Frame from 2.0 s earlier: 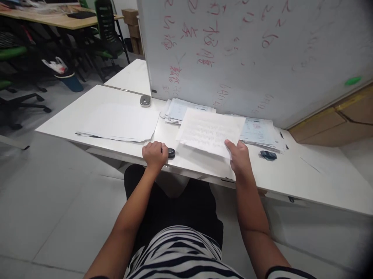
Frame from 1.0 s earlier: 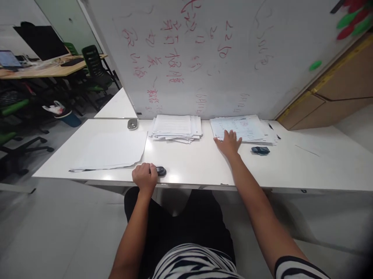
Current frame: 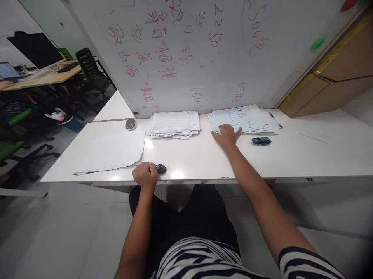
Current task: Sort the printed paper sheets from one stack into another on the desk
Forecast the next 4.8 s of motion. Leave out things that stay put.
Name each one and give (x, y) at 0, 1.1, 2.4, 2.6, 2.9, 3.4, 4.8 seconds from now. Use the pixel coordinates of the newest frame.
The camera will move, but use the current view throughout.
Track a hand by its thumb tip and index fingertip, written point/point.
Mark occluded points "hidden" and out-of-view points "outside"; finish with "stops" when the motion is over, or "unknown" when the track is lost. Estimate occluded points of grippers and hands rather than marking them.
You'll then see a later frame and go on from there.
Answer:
white sheets with PONY letterhead: hidden (194, 170) (193, 162) (193, 163) (196, 167) (198, 181) (189, 179)
black stapler: (156, 169) (154, 167) (147, 171) (147, 171) (147, 171) (153, 168) (156, 171)
left hand: (150, 164)/(152, 170) (153, 167)/(155, 162) (174, 171)/(174, 165) (173, 171)/(174, 166) (175, 173)/(174, 165) (158, 169)/(154, 162) (158, 168)/(160, 166)
right hand: (215, 131)/(218, 128) (225, 163)/(219, 165) (209, 169)/(209, 164) (210, 169)/(209, 164) (215, 173)/(214, 170) (217, 180)/(215, 177) (208, 178)/(206, 174)

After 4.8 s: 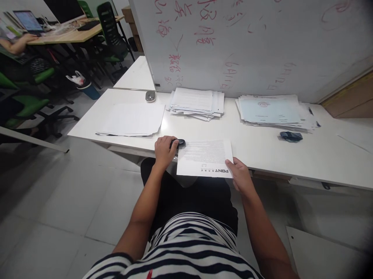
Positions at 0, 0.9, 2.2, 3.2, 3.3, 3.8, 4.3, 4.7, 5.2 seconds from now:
white sheets with PONY letterhead: (205, 158) (206, 159) (233, 149) (193, 99) stops
left hand: (177, 141)/(177, 141) (179, 141)/(177, 141) (183, 147)/(176, 140) stops
right hand: (226, 160)/(223, 157) (225, 159)/(223, 156) (255, 156)/(252, 154) (219, 108)/(224, 100) (230, 110)/(235, 103) (246, 116)/(252, 114) (252, 118)/(252, 114) (248, 118)/(249, 116) (249, 118)/(245, 119)

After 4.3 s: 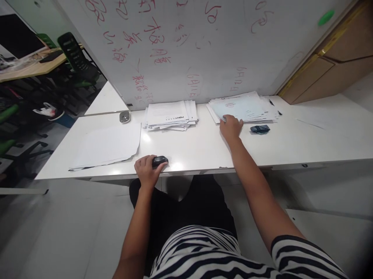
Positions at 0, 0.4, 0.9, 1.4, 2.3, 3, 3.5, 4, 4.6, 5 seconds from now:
pale blue sheets with red stamp: (238, 108) (238, 108) (238, 108) (241, 107) (202, 166) (209, 163) (194, 148) (197, 154) (202, 163) (193, 167)
left hand: (163, 162)/(156, 158) (164, 162)/(155, 157) (164, 162)/(155, 157) (164, 161)/(155, 157) (182, 184)/(184, 183) (179, 178)/(179, 171) (176, 160)/(173, 154) (175, 167)/(171, 158) (158, 162)/(153, 156) (159, 163)/(153, 158)
right hand: (223, 120)/(223, 117) (219, 121)/(221, 119) (221, 121)/(218, 123) (228, 115)/(225, 114) (232, 179)/(230, 179) (232, 163)/(231, 156) (208, 155)/(207, 148) (213, 162)/(212, 155) (214, 167)/(214, 162) (204, 168)/(204, 165)

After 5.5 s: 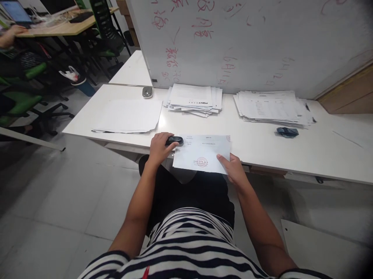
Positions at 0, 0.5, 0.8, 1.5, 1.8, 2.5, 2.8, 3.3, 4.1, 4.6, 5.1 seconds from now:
pale blue sheets with red stamp: (202, 153) (203, 154) (201, 153) (201, 153) (201, 152) (202, 151) (202, 152) (229, 143) (207, 100) (194, 93) (194, 93)
right hand: (217, 154)/(216, 152) (217, 155)/(217, 153) (217, 155)/(215, 153) (217, 155)/(216, 153) (217, 155)/(216, 153) (217, 154)/(216, 152) (216, 153)/(216, 151) (244, 149)/(244, 147) (221, 103)/(221, 100) (223, 106)/(228, 97) (245, 113)/(249, 111)

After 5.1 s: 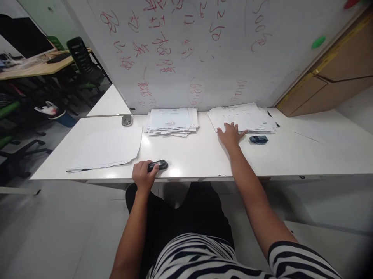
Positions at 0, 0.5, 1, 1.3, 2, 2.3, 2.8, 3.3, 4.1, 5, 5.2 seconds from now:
white sheets with faint printed tables: (239, 117) (241, 116) (239, 116) (238, 116) (228, 111) (227, 110) (222, 114) (222, 110) (191, 155) (194, 156) (197, 156)
black stapler: (156, 166) (157, 166) (156, 166) (156, 166) (157, 166) (157, 166) (156, 166) (156, 165) (147, 173) stops
left hand: (156, 164)/(152, 163) (156, 164)/(153, 164) (156, 164)/(153, 164) (156, 164)/(153, 164) (157, 164)/(153, 164) (157, 164)/(153, 164) (157, 164)/(153, 164) (157, 164)/(153, 163) (165, 172)/(165, 170) (176, 165)/(173, 159) (179, 163)/(179, 156)
right hand: (220, 129)/(224, 126) (228, 125)/(227, 125) (224, 126)/(224, 128) (223, 127)/(223, 129) (228, 120)/(228, 122) (230, 120)/(230, 122) (227, 120)/(228, 124) (226, 119)/(227, 122) (225, 171)/(225, 169) (212, 163)/(213, 152) (208, 163)/(211, 156)

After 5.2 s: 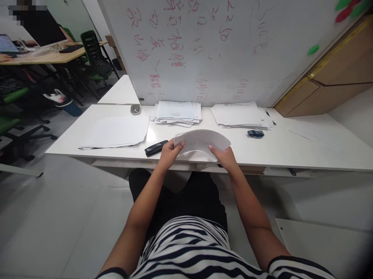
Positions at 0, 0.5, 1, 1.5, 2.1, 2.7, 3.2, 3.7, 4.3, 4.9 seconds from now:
white sheets with faint printed tables: (200, 141) (198, 150) (196, 158) (194, 160) (192, 161) (198, 159) (208, 153) (179, 105) (177, 110) (177, 110)
left hand: (184, 143)/(184, 139) (176, 146)/(172, 139) (159, 138)/(156, 150) (157, 139)/(158, 148) (164, 141)/(161, 141) (156, 137)/(159, 142) stops
right hand: (209, 146)/(211, 142) (213, 153)/(212, 150) (210, 160)/(209, 156) (207, 161)/(207, 158) (205, 161)/(205, 158) (211, 159)/(211, 160) (221, 154)/(221, 151) (189, 106)/(193, 105) (220, 121)/(228, 117) (224, 123)/(226, 119)

